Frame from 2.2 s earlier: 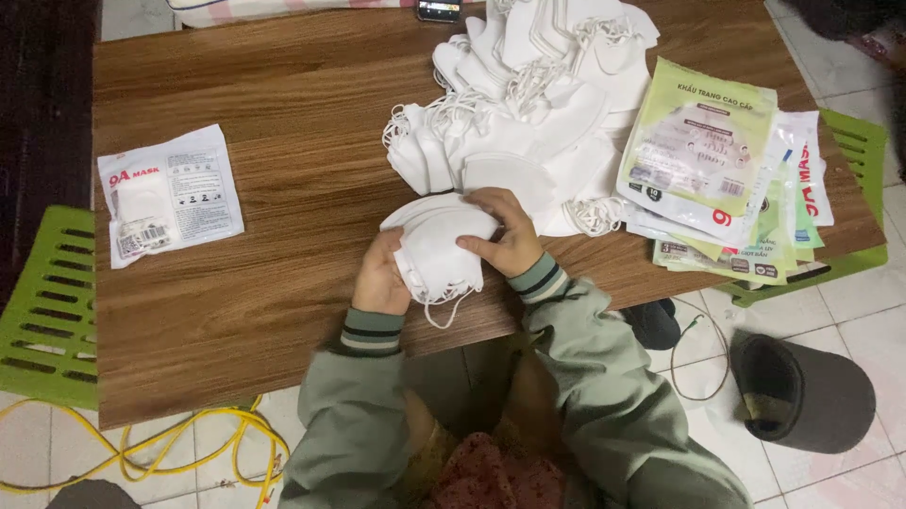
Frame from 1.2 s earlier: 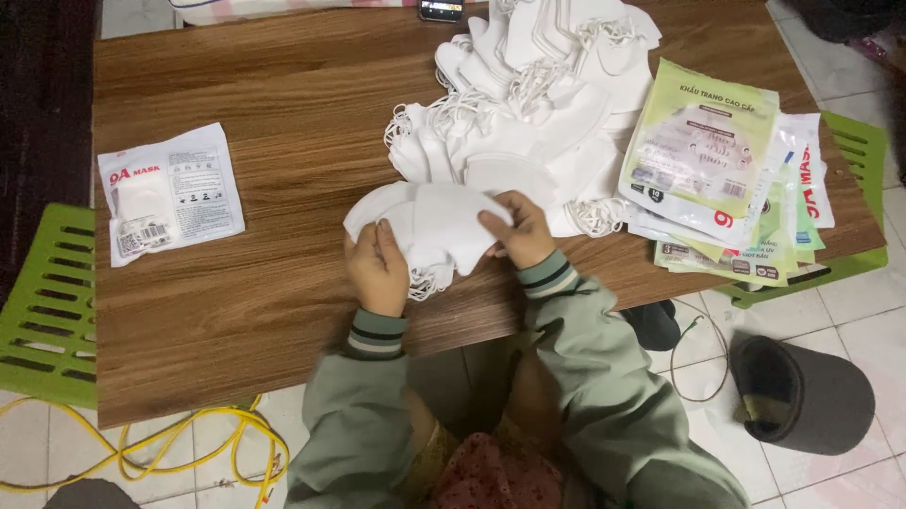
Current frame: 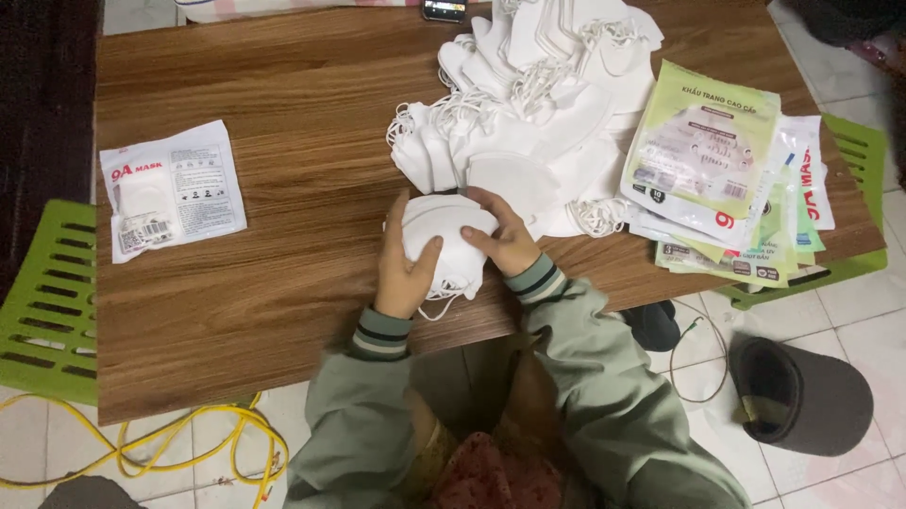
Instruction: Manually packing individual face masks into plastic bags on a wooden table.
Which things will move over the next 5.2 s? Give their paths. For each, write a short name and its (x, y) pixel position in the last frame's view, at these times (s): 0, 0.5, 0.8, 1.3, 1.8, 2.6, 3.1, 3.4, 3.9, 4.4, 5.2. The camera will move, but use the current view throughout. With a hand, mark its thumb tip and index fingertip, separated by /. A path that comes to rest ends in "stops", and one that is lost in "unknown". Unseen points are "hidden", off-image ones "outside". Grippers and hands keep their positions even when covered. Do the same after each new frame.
stack of white face masks: (443, 245) (337, 210) (343, 208) (364, 210) (401, 230) (424, 244) (400, 254) (409, 252) (409, 252) (418, 251) (429, 264)
small bunch of white face masks: hidden (422, 248) (416, 255) (490, 179) (501, 172) (511, 173) stops
left hand: (438, 236)/(406, 195) (312, 220)/(304, 202) (317, 218)/(311, 202) (338, 211)/(335, 199) (386, 219)/(385, 212) (395, 218)/(400, 225) (389, 233)/(363, 205) (363, 210)/(378, 216) (342, 204)/(379, 206) (356, 210)/(395, 211) (397, 224)/(406, 217)
right hand: (460, 229)/(470, 188) (450, 237)/(457, 212) (418, 263)/(439, 212) (493, 192)/(519, 148) (520, 179)/(543, 147) (460, 220)/(461, 205) (423, 261)/(409, 225) (434, 264)/(427, 235) (426, 268)/(429, 234) (426, 256)/(434, 231) (437, 274)/(444, 243)

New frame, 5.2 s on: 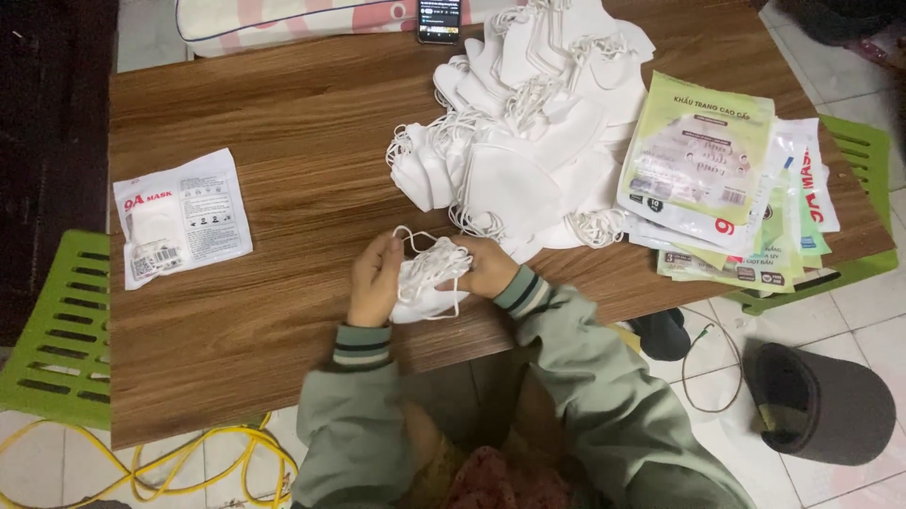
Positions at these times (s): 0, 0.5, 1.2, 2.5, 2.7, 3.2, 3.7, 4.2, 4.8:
stack of white face masks: (429, 279) (438, 283) (419, 252) stops
left hand: (396, 241)/(405, 234) (437, 260)/(425, 252) (388, 235)/(397, 229) (389, 235)/(405, 222) (394, 230)/(412, 216) (394, 234)/(409, 225) stops
right hand: (437, 288)/(443, 258) (440, 270)/(448, 219) (461, 248)/(455, 217) (459, 248)/(463, 197) (458, 244)/(454, 219) (463, 239)/(457, 223) (464, 247)/(458, 228) (457, 252)/(455, 229) (464, 245)/(457, 227)

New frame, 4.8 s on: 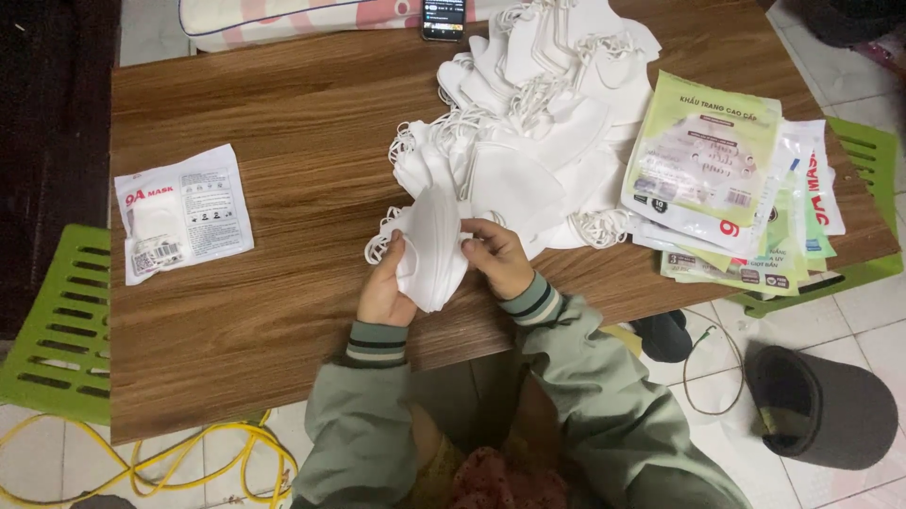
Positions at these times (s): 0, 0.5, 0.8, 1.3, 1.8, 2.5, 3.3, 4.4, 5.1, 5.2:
stack of white face masks: (429, 249) (429, 249) (430, 250) (432, 250) (434, 249) (435, 249) (437, 249) (438, 251) (418, 265) (425, 274)
left hand: (398, 229)/(414, 221) (398, 233)/(409, 223) (401, 231)/(411, 220) (403, 234)/(413, 224) (403, 235)/(405, 226) (397, 230)/(416, 228) (403, 233)/(420, 231) (406, 231)/(417, 230) (412, 256)/(398, 250) (427, 262)/(412, 248)
right hand: (468, 243)/(461, 224) (455, 258)/(455, 221) (459, 258)/(458, 225) (461, 253)/(459, 227) (460, 241)/(467, 193) (462, 240)/(457, 218) (462, 239)/(469, 195) (457, 246)/(459, 211) (443, 277)/(446, 221) (439, 292)/(436, 235)

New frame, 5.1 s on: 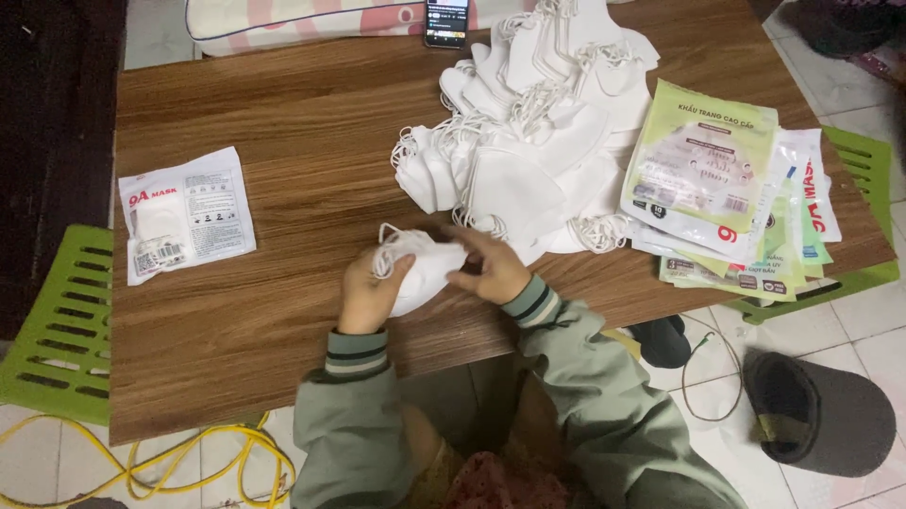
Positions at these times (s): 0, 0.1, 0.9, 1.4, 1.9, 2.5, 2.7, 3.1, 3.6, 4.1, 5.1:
stack of white face masks: (419, 269) (426, 277) (426, 258) (427, 244) (433, 247) (308, 207) (285, 210) (278, 212) (276, 215) (265, 219) (393, 209)
light green plastic mask bag: (699, 161) (699, 161) (699, 161) (699, 161) (699, 161) (699, 161) (700, 153) (702, 152) (700, 152) (711, 133) (375, 315)
left hand: (413, 259)/(399, 253) (427, 265)/(413, 252) (379, 223)/(388, 226) (390, 226)/(396, 212) (421, 279)/(414, 240) (331, 225)/(331, 224) (310, 229)/(315, 231) (306, 233)/(311, 234) (302, 233)/(306, 235) (291, 234)/(297, 237) (395, 245)/(379, 229)
right hand: (444, 280)/(446, 224) (439, 296)/(437, 239) (435, 272)/(444, 234) (437, 273)/(447, 231) (443, 266)/(448, 231) (611, 193)/(604, 178) (676, 206)/(694, 164) (685, 222)/(689, 164) (676, 215)/(678, 164) (687, 178)/(697, 141) (472, 240)/(453, 225)

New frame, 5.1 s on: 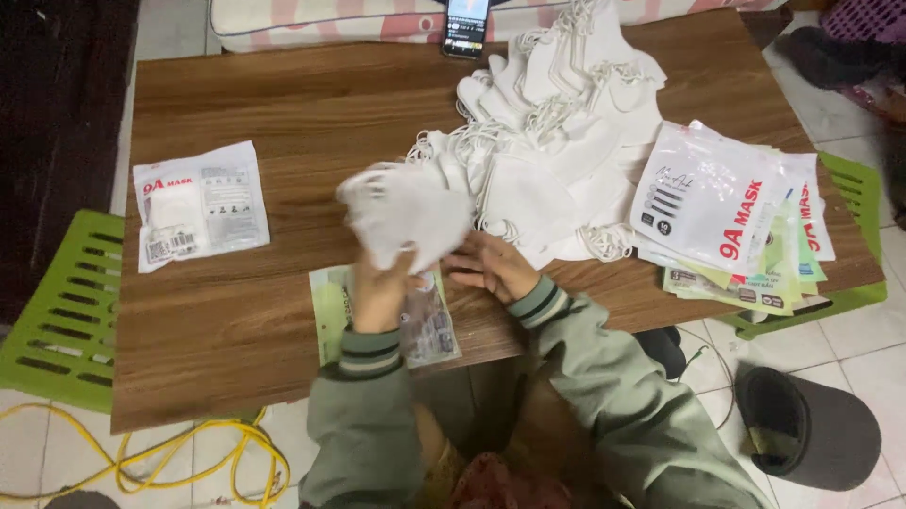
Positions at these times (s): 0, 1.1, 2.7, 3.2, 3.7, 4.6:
stack of white face masks: (406, 212) (514, 216) (514, 209) (514, 211) (483, 247) (457, 306)
light green plastic mask bag: (384, 317) (377, 313) (323, 225) (370, 285) (371, 294) (369, 283)
left hand: (407, 247)/(391, 232) (440, 284)/(418, 265) (266, 259)/(257, 247) (430, 277)/(427, 269) (414, 264)/(408, 257) (425, 265)/(423, 256)
right hand: (483, 246)/(463, 232) (520, 224)/(531, 205) (521, 222)/(529, 203) (521, 221)/(532, 201) (506, 252)/(507, 226) (463, 291)/(454, 280)

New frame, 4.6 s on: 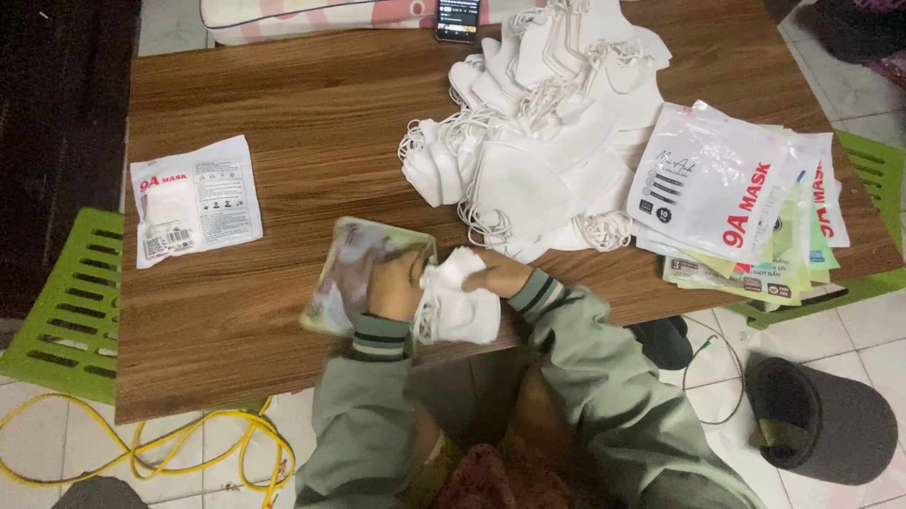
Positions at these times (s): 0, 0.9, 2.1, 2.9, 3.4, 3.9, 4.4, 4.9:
stack of white face masks: (457, 298) (439, 286) (444, 278) (410, 277) (426, 289) (400, 281) (447, 264) (453, 295)
light green plastic mask bag: (365, 277) (376, 282) (376, 274) (422, 271) (445, 279) (405, 263) (450, 256) (447, 280)
left hand: (421, 258)/(420, 249) (413, 255)/(410, 241) (421, 265)/(412, 240) (486, 287)/(484, 259) (408, 263)/(341, 227) (376, 266)/(352, 247) (466, 289)/(479, 273) (405, 239)/(370, 237)
right hand: (463, 283)/(454, 272) (440, 273)/(438, 250) (432, 261)/(446, 241) (447, 255)/(443, 244) (475, 236)/(469, 231) (488, 214)/(478, 217) (505, 220)/(484, 217) (491, 241)/(481, 237)

